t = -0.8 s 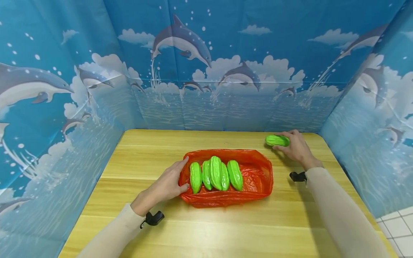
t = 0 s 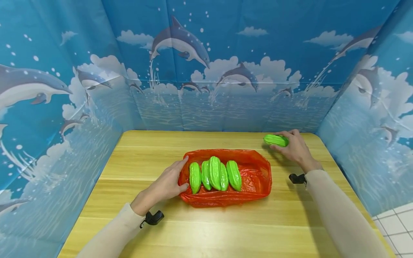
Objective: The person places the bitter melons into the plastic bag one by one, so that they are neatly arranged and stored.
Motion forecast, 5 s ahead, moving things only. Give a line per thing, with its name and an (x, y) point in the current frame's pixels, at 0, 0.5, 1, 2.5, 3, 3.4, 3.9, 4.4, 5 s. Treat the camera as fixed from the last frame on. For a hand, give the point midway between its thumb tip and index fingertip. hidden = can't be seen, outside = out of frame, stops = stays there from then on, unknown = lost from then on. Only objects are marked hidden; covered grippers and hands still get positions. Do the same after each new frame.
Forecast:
green bitter melon: (276, 140) (277, 140) (276, 141) (271, 147) (264, 155) (258, 160) (250, 164) (245, 166) (236, 169)
right hand: (279, 140) (281, 140) (279, 140) (275, 145) (268, 147) (262, 150) (255, 154) (250, 155) (242, 160)

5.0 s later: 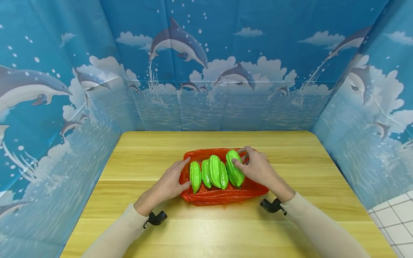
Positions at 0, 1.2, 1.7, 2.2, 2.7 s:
right hand: (241, 158) (236, 159) (238, 159) (244, 157) (255, 156)

